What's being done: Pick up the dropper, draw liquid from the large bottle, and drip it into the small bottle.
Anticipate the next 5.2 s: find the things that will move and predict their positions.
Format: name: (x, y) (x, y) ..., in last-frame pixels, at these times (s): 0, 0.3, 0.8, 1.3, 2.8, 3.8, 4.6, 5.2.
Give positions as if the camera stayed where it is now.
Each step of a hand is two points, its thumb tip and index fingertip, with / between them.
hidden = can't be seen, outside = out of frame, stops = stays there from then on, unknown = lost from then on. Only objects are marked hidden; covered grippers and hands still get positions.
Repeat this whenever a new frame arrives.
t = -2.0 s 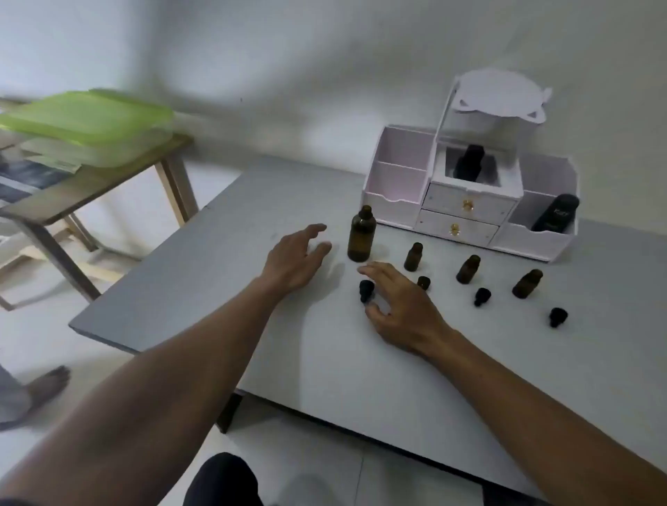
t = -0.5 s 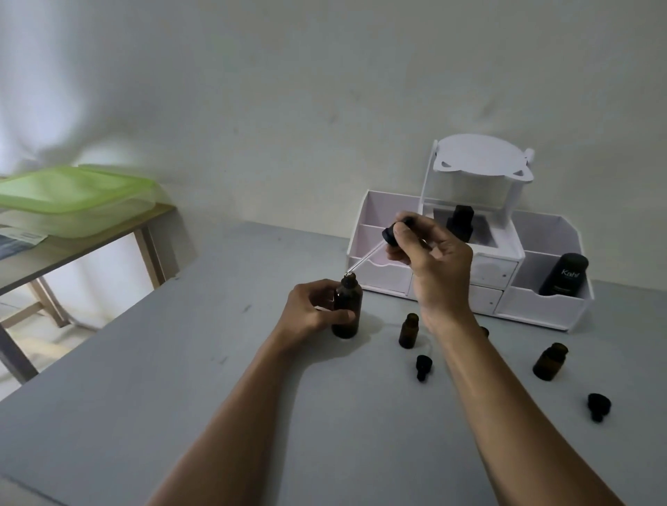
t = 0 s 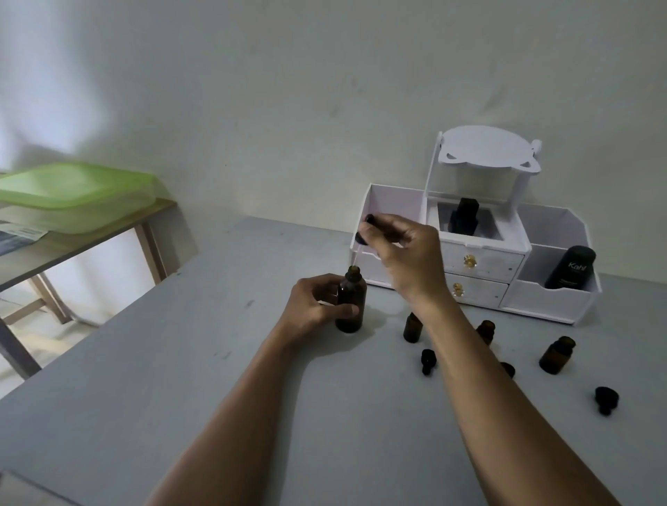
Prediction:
large glass dropper with black cap: (364, 236) (354, 274) (353, 272) (367, 213) (448, 256) (466, 221) (391, 226) (352, 271)
left hand: (352, 311)/(356, 292) (352, 309)/(356, 291) (353, 307)/(359, 286) (354, 312)/(356, 288) (420, 331)/(414, 304) (404, 318)/(398, 300) (352, 314)/(351, 278) (350, 311)/(351, 280)
right hand: (365, 226)/(366, 219) (353, 257)/(353, 252) (353, 254)/(353, 253) (366, 198)/(367, 193) (447, 242)/(446, 237) (469, 201)/(468, 195) (395, 212)/(394, 209) (348, 255)/(348, 251)

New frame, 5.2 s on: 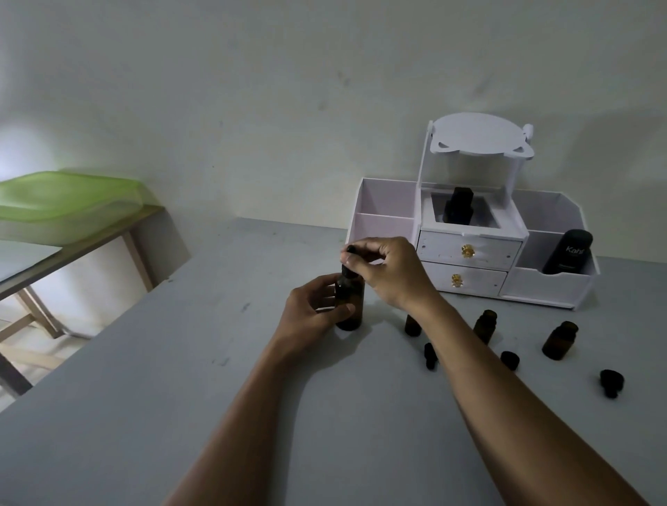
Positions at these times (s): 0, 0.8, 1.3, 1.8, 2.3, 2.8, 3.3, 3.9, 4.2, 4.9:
large glass dropper with black cap: (349, 268) (351, 257) (380, 181) (476, 209) (453, 239) (445, 247) (442, 248) (424, 195) (390, 212) (350, 269)
left hand: (349, 309)/(349, 277) (350, 310)/(349, 276) (350, 295)/(330, 256) (431, 329)/(411, 285) (421, 328)/(411, 297) (417, 324)/(412, 298) (416, 324)/(412, 298) (344, 280)/(331, 252) (347, 312)/(344, 277) (344, 313)/(343, 279)
right hand: (344, 252)/(343, 248) (349, 242)/(347, 242) (379, 161)/(377, 158) (475, 188)/(473, 185) (451, 223)/(449, 219) (442, 229)/(441, 225) (438, 229)/(437, 227) (428, 175)/(426, 171) (390, 194)/(389, 190) (344, 254)/(341, 254)

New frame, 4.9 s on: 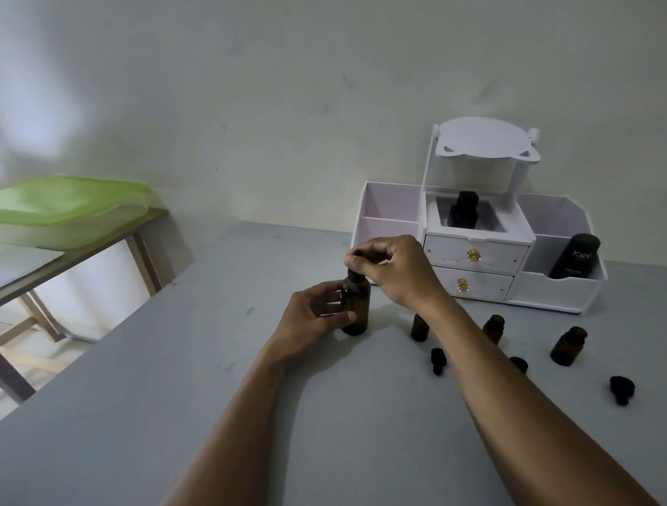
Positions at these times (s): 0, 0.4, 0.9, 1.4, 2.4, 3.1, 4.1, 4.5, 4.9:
large glass dropper with black cap: (356, 273) (356, 273) (373, 211) (481, 204) (449, 252) (443, 251) (387, 226) (357, 267) (357, 269)
left hand: (350, 317)/(348, 283) (351, 317)/(349, 283) (358, 308)/(341, 262) (433, 319)/(425, 295) (424, 330)/(420, 304) (426, 329)/(418, 300) (355, 317)/(353, 281) (356, 317)/(353, 282) (347, 285)/(326, 266)
right hand: (350, 258)/(348, 258) (350, 258)/(349, 259) (371, 196)/(368, 191) (487, 183)/(481, 179) (446, 236)/(444, 233) (441, 237)/(439, 234) (387, 212)/(388, 207) (358, 256)/(358, 243) (407, 285)/(398, 265)

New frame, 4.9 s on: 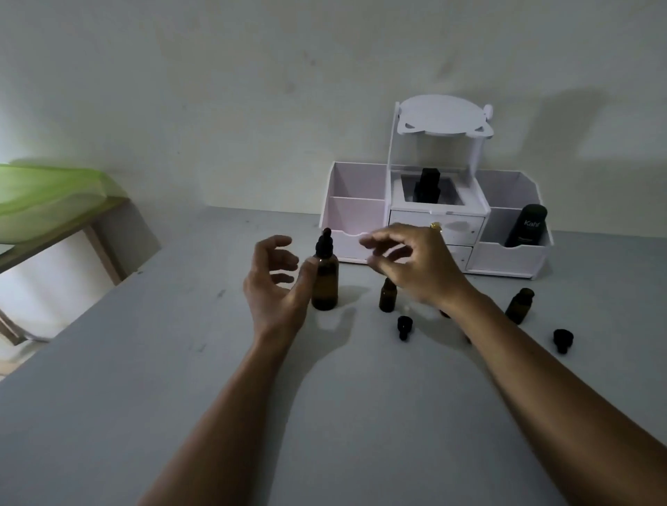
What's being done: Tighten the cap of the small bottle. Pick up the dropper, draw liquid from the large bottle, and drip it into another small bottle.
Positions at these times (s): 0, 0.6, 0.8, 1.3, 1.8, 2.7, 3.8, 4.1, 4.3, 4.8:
small black dropper cap: (404, 326) (405, 331) (418, 269) (400, 262) (391, 280) stops
left hand: (314, 260)/(293, 243) (375, 300)/(373, 268) (385, 307)/(375, 273) (393, 303)/(388, 280) (392, 301)/(390, 279) (390, 302)/(391, 280) (389, 301)/(391, 280) (388, 303)/(372, 272) (347, 263)/(343, 257) (332, 289)/(325, 254)
right hand: (372, 257)/(362, 239) (408, 330)/(392, 329) (423, 272)/(419, 260) (403, 260)/(402, 251) (392, 277)/(388, 259) (387, 274)/(394, 264) (392, 272)/(393, 263) (394, 264)/(401, 246) (392, 236)/(394, 221) (319, 234)/(322, 228)

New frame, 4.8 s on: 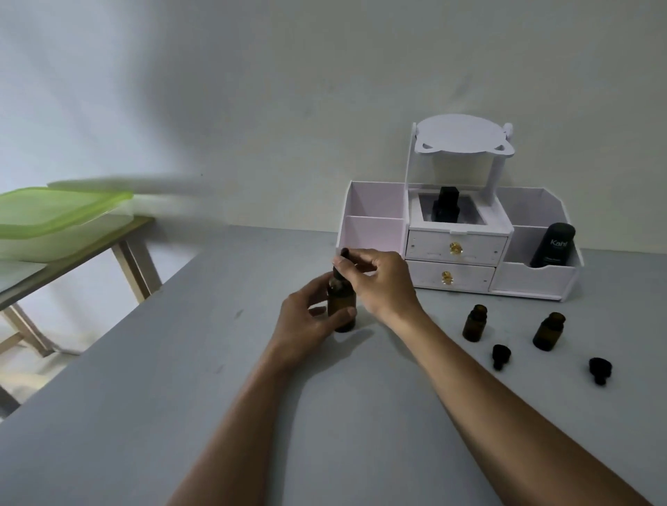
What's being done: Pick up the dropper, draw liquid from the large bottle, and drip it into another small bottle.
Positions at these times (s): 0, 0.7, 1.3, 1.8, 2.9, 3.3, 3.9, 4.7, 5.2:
large glass dropper with black cap: (341, 270) (342, 271) (403, 164) (530, 218) (500, 250) (499, 251) (510, 204) (381, 215) (341, 262)
left hand: (350, 311)/(342, 275) (349, 310)/(343, 284) (345, 286)/(312, 249) (498, 345)/(475, 301) (477, 332)/(471, 305) (476, 332)/(471, 305) (458, 335)/(453, 300) (339, 315)/(339, 281) (339, 312)/(339, 280)
right hand: (337, 255)/(339, 249) (339, 255)/(338, 254) (404, 139)/(403, 138) (525, 198)/(526, 197) (498, 234)/(498, 233) (497, 235)/(497, 233) (512, 186)/(512, 177) (384, 203)/(382, 201) (338, 249)/(339, 243)

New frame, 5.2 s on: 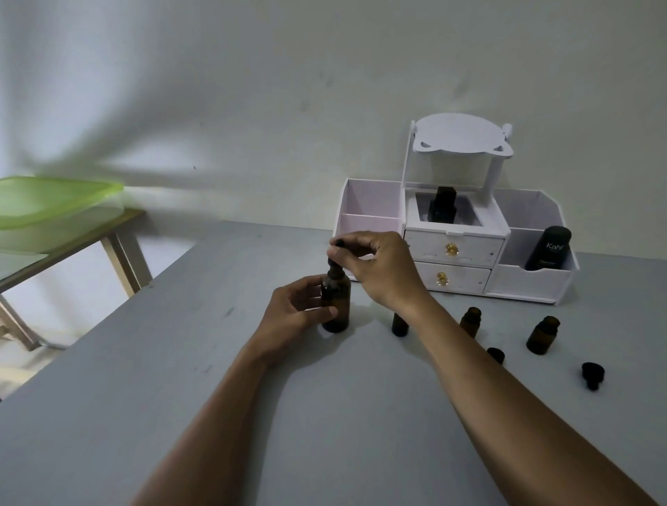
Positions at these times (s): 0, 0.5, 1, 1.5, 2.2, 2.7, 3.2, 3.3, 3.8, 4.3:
large glass dropper with black cap: (336, 261) (336, 270) (351, 201) (526, 199) (518, 249) (510, 256) (509, 257) (514, 251) (479, 190) (377, 215)
left hand: (332, 312)/(333, 279) (332, 312)/(332, 280) (332, 281)/(309, 248) (476, 321)/(468, 292) (477, 335)/(464, 304) (475, 333)/(468, 308) (474, 334)/(467, 307) (477, 338)/(461, 301) (349, 268)/(345, 251) (334, 314)/(338, 277)
right hand: (332, 248)/(333, 242) (332, 253)/(331, 255) (349, 186)/(349, 181) (528, 177)/(522, 174) (518, 234)/(513, 230) (507, 240)/(506, 238) (504, 242)/(503, 238) (512, 236)/(511, 231) (483, 169)/(483, 168) (377, 198)/(376, 198)

